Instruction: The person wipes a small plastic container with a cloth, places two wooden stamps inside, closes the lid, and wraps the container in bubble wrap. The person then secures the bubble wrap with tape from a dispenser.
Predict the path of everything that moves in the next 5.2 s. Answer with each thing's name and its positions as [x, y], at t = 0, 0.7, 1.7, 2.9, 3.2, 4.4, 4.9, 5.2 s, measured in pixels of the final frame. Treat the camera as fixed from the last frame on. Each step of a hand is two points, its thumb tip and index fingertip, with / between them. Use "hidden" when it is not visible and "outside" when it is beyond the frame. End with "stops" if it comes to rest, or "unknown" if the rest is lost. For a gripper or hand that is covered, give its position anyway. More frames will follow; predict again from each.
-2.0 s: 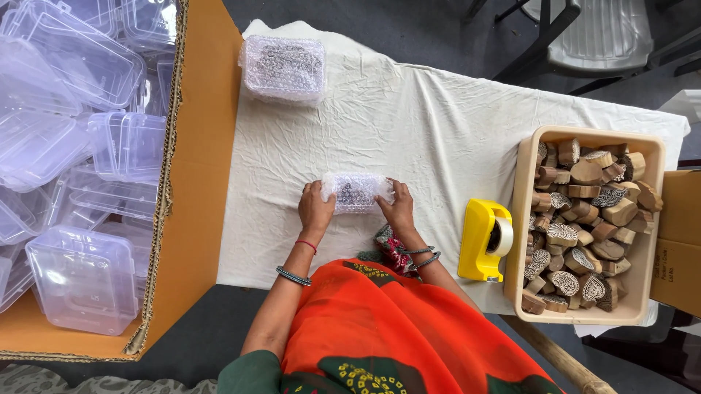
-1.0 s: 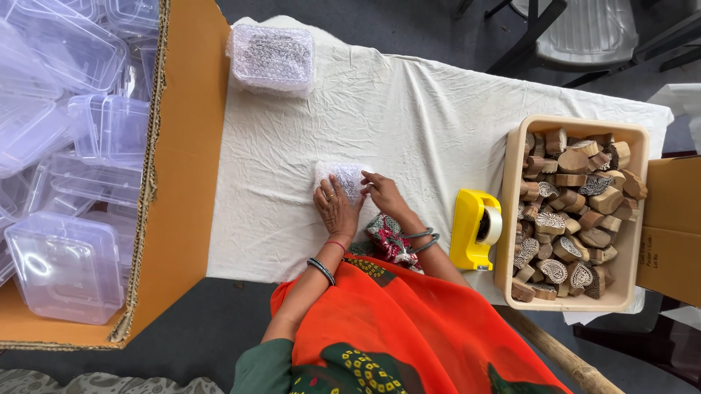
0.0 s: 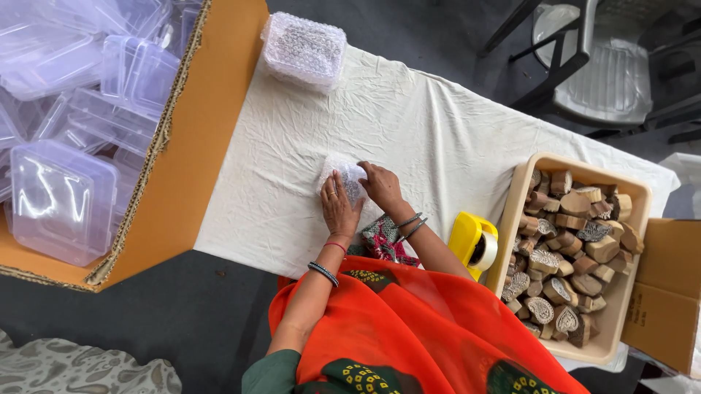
strip of clear tape: hidden hidden hidden [470, 288] [464, 293] [379, 178] [375, 168] [363, 174]
left hand: [363, 199]/[335, 171] [363, 198]/[344, 168] [362, 194]/[344, 163] [362, 193]/[346, 165] [362, 195]/[345, 166] [359, 198]/[341, 167] [360, 196]/[357, 178] [360, 195]/[357, 178]
right hand: [358, 178]/[360, 166] [366, 183]/[348, 169] [478, 270]/[478, 272] [476, 292]/[471, 293] [469, 287]/[467, 288] [392, 170]/[390, 172] [383, 162]/[380, 166] [368, 171]/[368, 175]

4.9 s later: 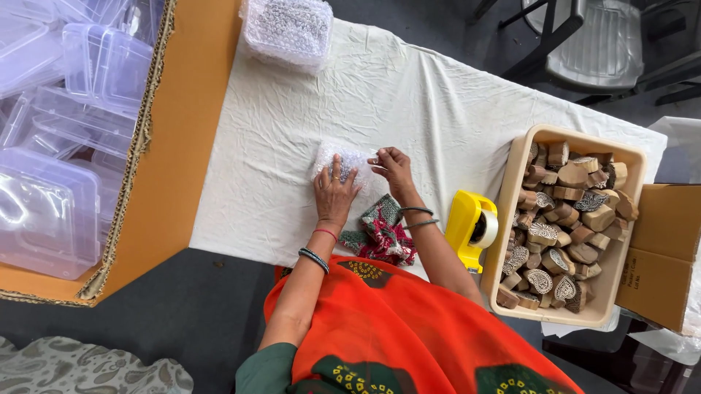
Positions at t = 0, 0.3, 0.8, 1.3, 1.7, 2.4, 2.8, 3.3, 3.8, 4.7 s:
strip of clear tape: [372, 156] [361, 164] [355, 166] [355, 173] hidden hidden hidden hidden hidden hidden
strip of clear tape: hidden hidden hidden hidden hidden hidden hidden [484, 263] [470, 266] [349, 156]
left hand: [358, 187]/[355, 168] [359, 187]/[355, 169] [360, 187]/[354, 167] [359, 187]/[355, 162] [359, 188]/[353, 162] [358, 185]/[346, 159] [364, 184]/[338, 154] [364, 183]/[338, 155] [362, 182]/[333, 156] [361, 184]/[338, 163]
right hand: [381, 150]/[378, 154] [366, 161]/[366, 165] [355, 162]/[364, 168] [358, 171]/[364, 174] [368, 176]/[375, 178] [434, 223]/[439, 225] [477, 253]/[476, 252] [491, 260]/[489, 262] [471, 263]/[470, 267] [350, 151]/[353, 154]

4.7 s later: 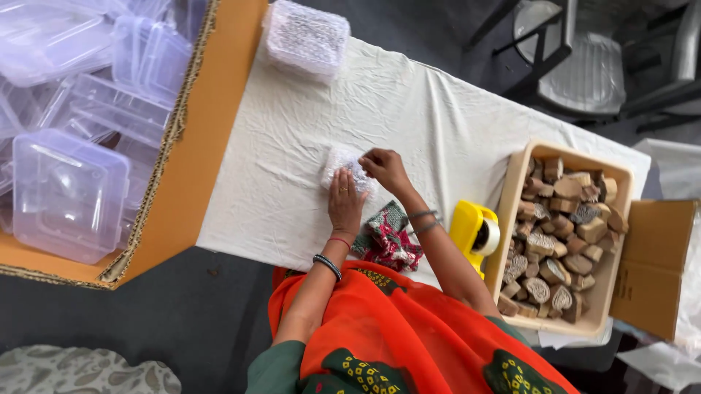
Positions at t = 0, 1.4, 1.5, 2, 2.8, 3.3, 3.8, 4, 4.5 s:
small bubble-wrapped plastic container: [349, 171] [356, 174] [354, 173] [353, 172] [355, 170] [353, 168] [355, 167] [360, 171] [363, 166]
left hand: [367, 191]/[347, 168] [355, 190]/[335, 165] [324, 174]/[318, 162] [338, 174]/[323, 160] [356, 188]/[354, 185] [344, 178]/[337, 182] [352, 189]/[359, 173] [353, 190]/[360, 176] [360, 186]/[366, 173]
right hand: [361, 158]/[362, 161] [382, 162]/[393, 155] [384, 169]/[385, 170] [365, 178]/[378, 174] [368, 180]/[386, 161] [358, 183]/[382, 158] [359, 183]/[383, 159] [370, 184]/[395, 163] [494, 267]/[495, 264]

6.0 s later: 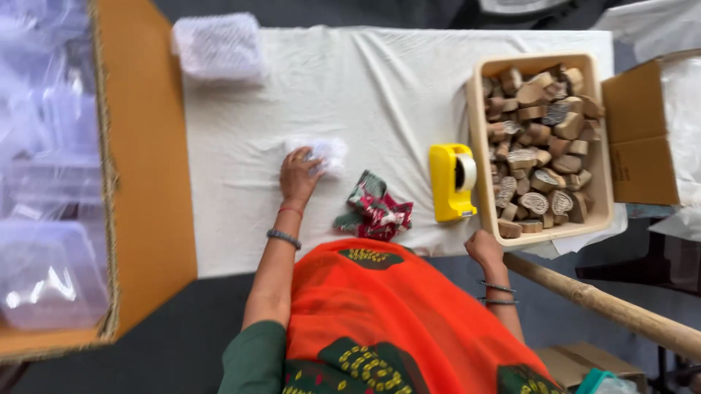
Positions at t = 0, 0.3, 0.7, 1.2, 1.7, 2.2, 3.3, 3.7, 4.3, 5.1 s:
strip of clear tape: hidden [368, 186] [330, 163] [331, 172] [329, 167] hidden hidden hidden hidden hidden
left hand: [322, 173]/[321, 161] [323, 176]/[322, 162] [323, 176]/[320, 161] [322, 177]/[321, 162] [321, 173]/[324, 162] [322, 176]/[326, 162] [286, 170]/[288, 152] [299, 169]/[298, 149] [305, 173]/[302, 152] [301, 171]/[293, 147]
right hand: [473, 239]/[475, 237] [369, 186]/[375, 193] [330, 160]/[334, 162] [331, 166]/[335, 170] [329, 166]/[334, 172] [327, 173]/[345, 166] [470, 209]/[471, 208] [474, 206]/[474, 207] [482, 217]/[480, 219] [470, 232]/[470, 236]

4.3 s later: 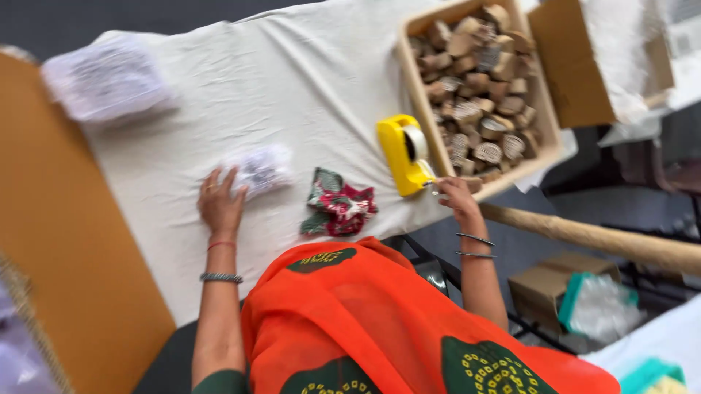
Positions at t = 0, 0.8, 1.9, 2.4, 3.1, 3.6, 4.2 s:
strip of clear tape: [433, 186] [429, 192] [255, 170] [251, 187] [250, 188] [250, 187] hidden
right hand: [439, 181]/[437, 183] [431, 199]/[432, 202] [247, 186]/[261, 172] [257, 188]/[253, 184] [251, 187]/[249, 185] [248, 186]/[252, 183] [253, 191]/[247, 150]

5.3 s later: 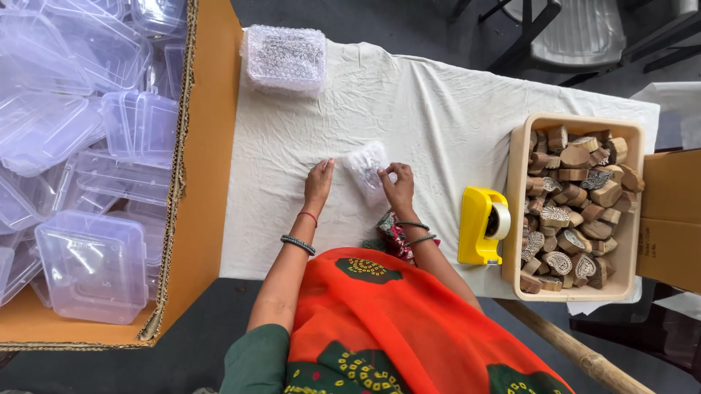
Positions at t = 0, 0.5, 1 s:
small bubble-wrapped plastic container: [369, 172] [360, 175] [335, 193]
left hand: [331, 160]/[328, 163] [339, 155]/[331, 160] [290, 171]/[331, 160]
right hand: [379, 171]/[385, 169] [368, 188]/[378, 170] [368, 205]/[369, 195]

